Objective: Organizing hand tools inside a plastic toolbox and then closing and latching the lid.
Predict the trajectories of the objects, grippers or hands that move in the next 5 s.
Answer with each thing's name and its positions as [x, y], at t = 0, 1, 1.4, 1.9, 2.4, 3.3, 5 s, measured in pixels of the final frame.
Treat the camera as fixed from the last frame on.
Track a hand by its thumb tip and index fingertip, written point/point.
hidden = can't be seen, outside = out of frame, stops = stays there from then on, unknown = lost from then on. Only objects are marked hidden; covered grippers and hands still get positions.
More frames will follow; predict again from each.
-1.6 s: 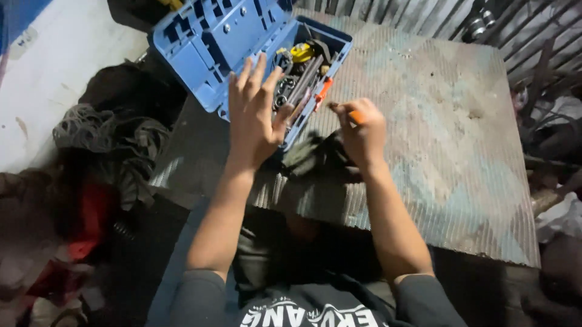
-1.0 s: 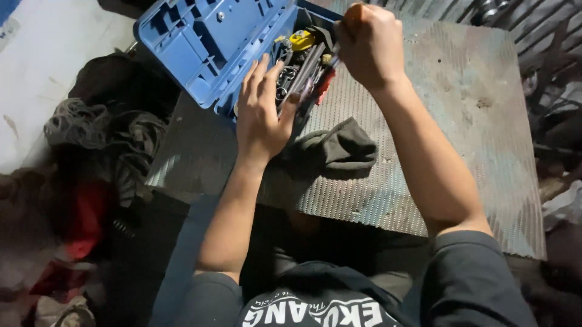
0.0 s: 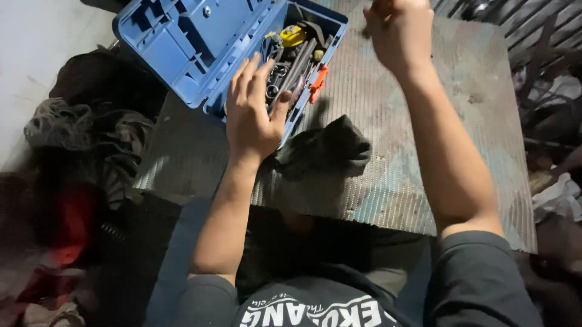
small orange-handled paintbrush: [378, 13] [370, 4] outside [386, 44] [361, 66] outside hidden
left hand: [286, 93]/[272, 62] [216, 96]/[211, 67] [267, 74]/[260, 52] [268, 69]/[257, 50] [264, 71]/[255, 52] [264, 71]/[254, 53] [277, 76]/[261, 54]
right hand: [369, 8]/[378, 22] outside/[359, 7] outside/[393, 2] [379, 34]/[380, 40] [352, 57]/[350, 63] outside/[352, 1] unknown

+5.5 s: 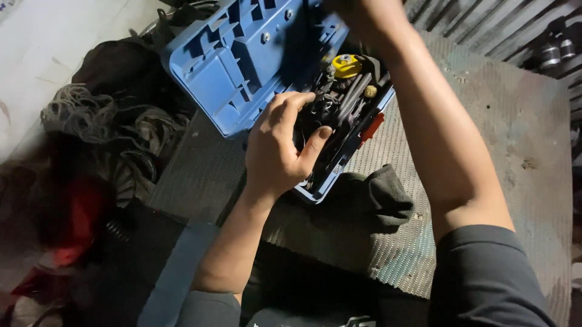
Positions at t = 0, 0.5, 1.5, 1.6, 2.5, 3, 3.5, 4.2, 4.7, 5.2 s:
small orange-handled paintbrush: hidden hidden hidden outside [313, 74] [462, 149] [448, 175] [426, 214] stops
dark green cloth rag: [366, 200] [366, 200] [366, 200] [366, 200] [366, 200] [366, 200] [366, 206] [311, 221] [370, 244] [357, 238]
left hand: [326, 128]/[313, 99] [330, 126]/[315, 96] [328, 131]/[313, 101] [330, 131]/[314, 102] [273, 158]/[271, 129] [245, 168]/[251, 144] [270, 214]/[264, 185] [314, 178]/[313, 138] [339, 249]/[363, 238] [315, 254]/[330, 237]

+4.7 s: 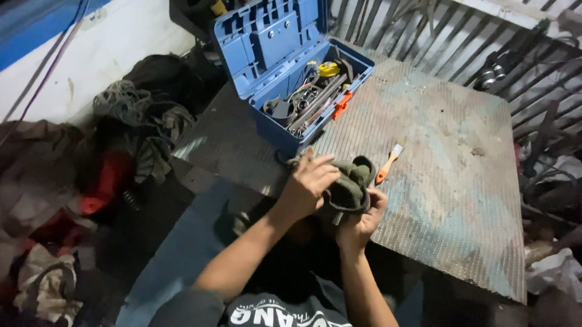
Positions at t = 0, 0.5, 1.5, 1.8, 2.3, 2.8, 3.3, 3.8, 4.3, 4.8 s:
blue plastic toolbox with orange handle: [293, 74] [293, 74] [293, 74] [293, 74] [289, 81] [304, 74] [292, 74] [298, 72] [304, 70] [306, 70]
dark green cloth rag: [346, 184] [336, 182] [383, 152] [319, 46] [286, 32] [234, 41] [316, 40] [309, 39] [340, 43] [314, 57]
left hand: [321, 191]/[339, 176] [302, 199]/[314, 178] [310, 146]/[299, 124] [200, 1]/outside [230, 3]/outside outside [226, 12]/outside [244, 20]/outside [249, 25]/outside [265, 33]/outside
right hand: [356, 198]/[366, 193] [351, 184]/[362, 180] [434, 150]/[437, 142] [305, 43]/[319, 25] [307, 13]/[307, 12] [251, 41]/[245, 45] [351, 16]/outside [315, 0]/outside [377, 5]/outside [318, 11]/outside

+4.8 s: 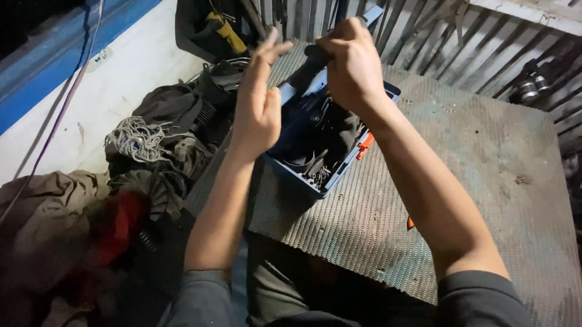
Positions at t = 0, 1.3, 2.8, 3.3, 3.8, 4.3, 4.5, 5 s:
blue plastic toolbox with orange handle: [323, 114] [341, 125] [332, 119] stops
dark green cloth rag: [332, 100] [486, 170] [465, 193] stops
left hand: [276, 88]/[289, 47] [334, 174]/[359, 154] [342, 148]/[355, 122] [343, 148]/[354, 122] [344, 147]/[354, 122] [346, 147]/[354, 122] [347, 147]/[354, 121] [351, 148]/[355, 121]
right hand: [334, 48]/[317, 36] [508, 146]/[496, 132] [371, 139]/[365, 142] [369, 137]/[365, 139] [366, 133]/[361, 134] [367, 134]/[361, 135] [362, 140]/[358, 138] [362, 139]/[358, 142]

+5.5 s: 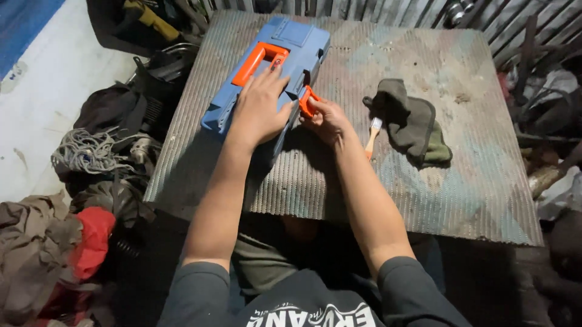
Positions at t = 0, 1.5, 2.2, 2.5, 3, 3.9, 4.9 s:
left hand: [293, 105]/[289, 78] [295, 105]/[289, 76] [297, 107]/[289, 73] [298, 107]/[290, 74] [299, 107]/[289, 73] [302, 116]/[301, 84] [273, 91]/[259, 66]
right hand: [308, 97]/[306, 97] [304, 87]/[303, 96] [302, 86]/[299, 99] [306, 93]/[305, 99] [310, 84]/[304, 82] [308, 98]/[307, 92] [291, 42]/[313, 20]

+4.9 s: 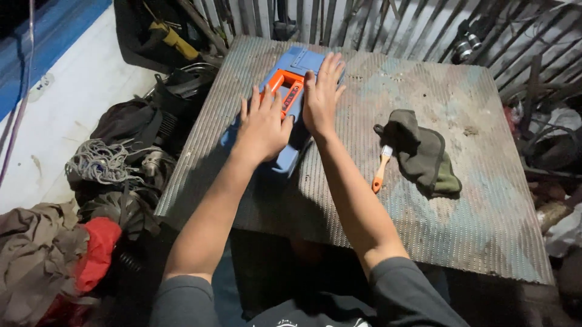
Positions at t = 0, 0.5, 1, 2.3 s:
blue plastic toolbox with orange handle: [284, 109] [284, 109] [304, 105] [346, 101]
left hand: [291, 116]/[278, 91] [231, 135]/[209, 122] [240, 124]/[228, 116] [331, 90]/[308, 49]
right hand: [311, 72]/[332, 52] [356, 56]/[362, 58] [373, 68]/[372, 67] [374, 86]/[407, 47]

